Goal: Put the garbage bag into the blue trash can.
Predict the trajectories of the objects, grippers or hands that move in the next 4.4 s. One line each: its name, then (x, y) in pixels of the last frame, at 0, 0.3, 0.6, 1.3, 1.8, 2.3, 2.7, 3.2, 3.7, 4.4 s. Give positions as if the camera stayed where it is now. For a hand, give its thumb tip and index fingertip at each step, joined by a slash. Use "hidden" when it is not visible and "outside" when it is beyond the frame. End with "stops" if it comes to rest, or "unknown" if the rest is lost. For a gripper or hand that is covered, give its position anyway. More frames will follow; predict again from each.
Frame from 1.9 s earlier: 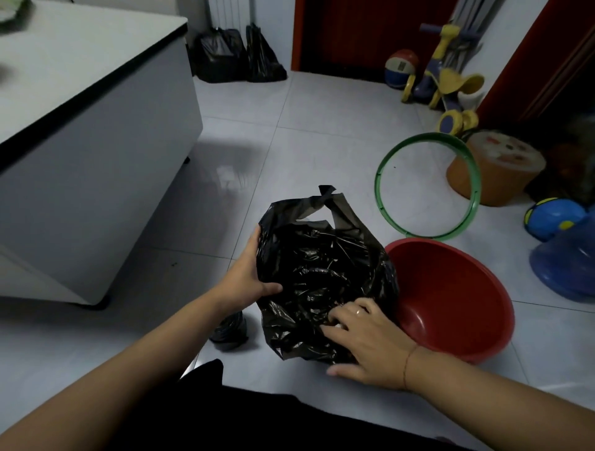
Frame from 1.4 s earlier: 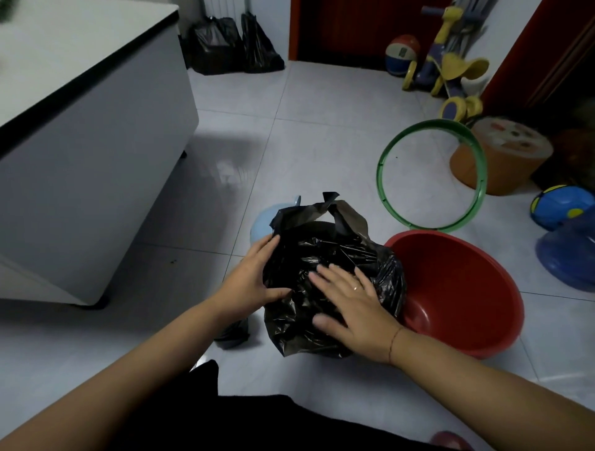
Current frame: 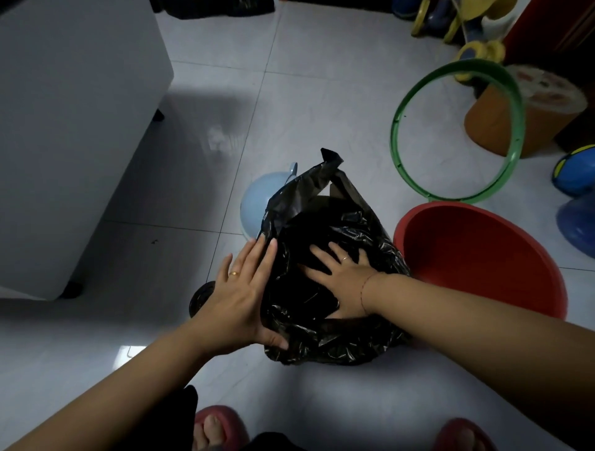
opened black garbage bag: (324, 270) (320, 269) (317, 274) (318, 283) (316, 291) (303, 284) (302, 284) (301, 284) (303, 284) (301, 267)
left hand: (296, 348)/(272, 238) (293, 337)/(269, 234) (284, 330)/(271, 231) (291, 312)/(269, 218) (281, 292)/(265, 227) (259, 301)/(234, 236) (251, 331)/(234, 249) (233, 260)/(216, 230) (257, 220)/(256, 205) (263, 211)/(262, 203)
right hand: (321, 318)/(299, 264) (318, 318)/(299, 278) (305, 316)/(292, 276) (323, 321)/(304, 288) (348, 375)/(346, 332) (378, 310)/(372, 303) (352, 318)/(355, 320) (380, 296)/(389, 279) (353, 246)/(360, 238) (365, 204)/(360, 223)

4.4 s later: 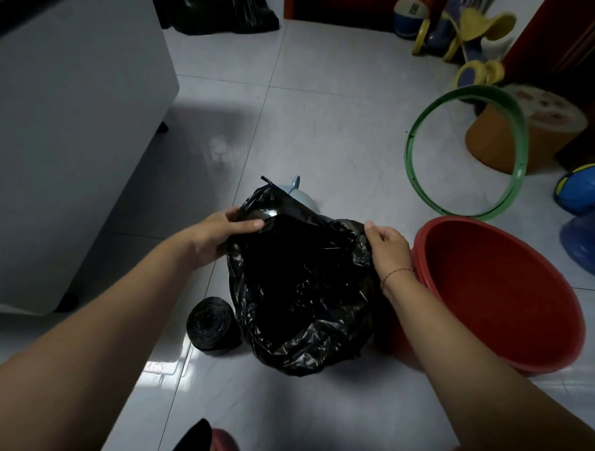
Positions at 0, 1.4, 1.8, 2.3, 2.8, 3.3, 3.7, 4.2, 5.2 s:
opened black garbage bag: (302, 284) (301, 306) (309, 299) (313, 284) (308, 276) stops
left hand: (265, 226)/(263, 217) (235, 235)/(227, 260) (278, 284)/(246, 279) (242, 274)/(233, 288) (230, 286)/(231, 293) (267, 284)/(258, 294) (267, 287)/(258, 293) (254, 287)/(253, 300) (238, 286)/(241, 302)
right hand: (368, 220)/(363, 239) (372, 294)/(357, 308) (352, 333)/(346, 332) (359, 325)/(359, 320) (356, 333)/(353, 324) (364, 282)/(371, 314) (321, 277)/(335, 298) (330, 319)/(331, 340) (349, 309)/(344, 319)

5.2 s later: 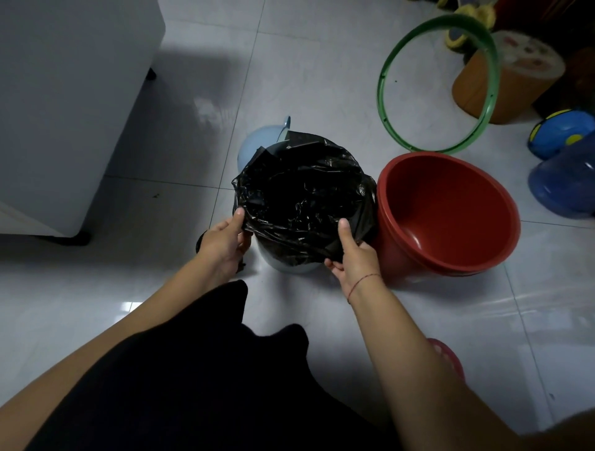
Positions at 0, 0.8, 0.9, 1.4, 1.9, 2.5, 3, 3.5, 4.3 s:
opened black garbage bag: (303, 199) (300, 201) (293, 203) (295, 204) (295, 204) (293, 201) (294, 211) stops
left hand: (242, 207)/(246, 220) (230, 217)/(232, 230) (221, 215)/(222, 228) (238, 186)/(237, 181) (241, 162)/(235, 158) (250, 142)/(250, 149) (244, 151)/(245, 168) (250, 154)/(263, 168) (242, 169)/(250, 165)
right hand: (338, 219)/(333, 230) (345, 230)/(331, 239) (333, 238)/(319, 247) (355, 209)/(343, 219) (360, 194)/(363, 197) (304, 135)/(308, 142) (315, 141)/(321, 153) (306, 129)/(307, 153) (263, 201)/(277, 210)

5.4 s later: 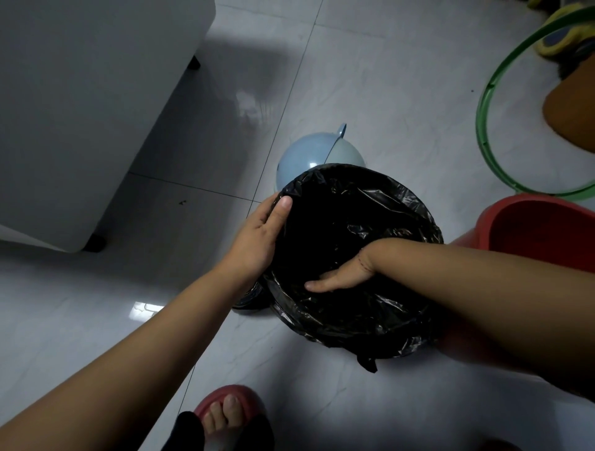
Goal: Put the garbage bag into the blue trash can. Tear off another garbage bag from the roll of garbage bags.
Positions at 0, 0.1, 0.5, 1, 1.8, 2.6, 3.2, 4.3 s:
roll of black garbage bags: (253, 297) (253, 297) (253, 297) (253, 297) (243, 278) (68, 155) hidden hidden
left hand: (289, 196)/(302, 193) (290, 196)/(302, 193) (288, 197)/(301, 194) (224, 214)/(224, 210) (267, 303)/(243, 241) (158, 167)/(87, 100) unknown
right hand: (305, 282)/(311, 283) (303, 281)/(310, 281) (302, 285)/(310, 276) (317, 245)/(320, 253) (223, 181)/(218, 175) (231, 139)/(272, 146) unknown

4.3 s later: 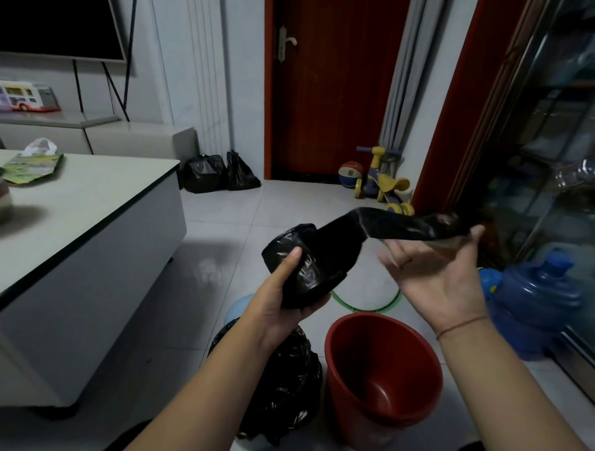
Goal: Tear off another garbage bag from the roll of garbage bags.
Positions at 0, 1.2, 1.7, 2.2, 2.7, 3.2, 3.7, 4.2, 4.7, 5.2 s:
roll of black garbage bags: (302, 265) (323, 261) (348, 278) (340, 279) (315, 267) (306, 260) (307, 269) (313, 275) (295, 267) (296, 269)
folded black garbage bag strip: (404, 225) (372, 272) (379, 305) (373, 309) (377, 286) (377, 264) (355, 342) (336, 336) (351, 301) (355, 339)
left hand: (307, 252)/(314, 257) (328, 261)/(336, 261) (360, 317)/(322, 225) (354, 303)/(322, 235) (288, 243)/(335, 259) (272, 238)/(327, 245) (313, 252)/(321, 259) (321, 251)/(315, 251) (247, 229)/(323, 238) (283, 241)/(313, 242)
right hand: (463, 213)/(414, 217) (355, 251)/(346, 245) (347, 264)/(329, 267) (350, 267)/(345, 263) (359, 266)/(365, 260) (371, 253)/(374, 247) (371, 250)/(341, 266) (314, 274)/(327, 278) (360, 252)/(349, 243) (391, 238)/(380, 233)

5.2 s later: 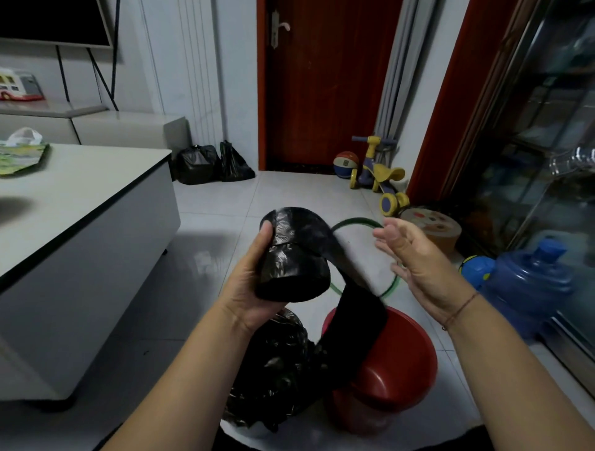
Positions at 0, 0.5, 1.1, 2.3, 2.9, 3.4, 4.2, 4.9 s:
roll of black garbage bags: (293, 255) (318, 280) (313, 280) (309, 287) (313, 281) (310, 290) (304, 310) (276, 317)
folded black garbage bag strip: (353, 325) (342, 343) (364, 335) (339, 353) (332, 344) (351, 342) (380, 362) (393, 350)
left hand: (279, 228)/(310, 230) (329, 262)/(324, 245) (305, 239)/(335, 257) (327, 252)/(325, 260) (309, 235)/(320, 250) (326, 262)/(330, 259) (330, 278)/(339, 256) (307, 286)/(317, 247)
right hand: (389, 224)/(377, 220) (330, 258)/(329, 238) (352, 241)/(332, 255) (328, 246)/(326, 265) (330, 236)/(322, 246) (342, 231)/(319, 243) (339, 296)/(321, 289) (351, 295)/(361, 306)

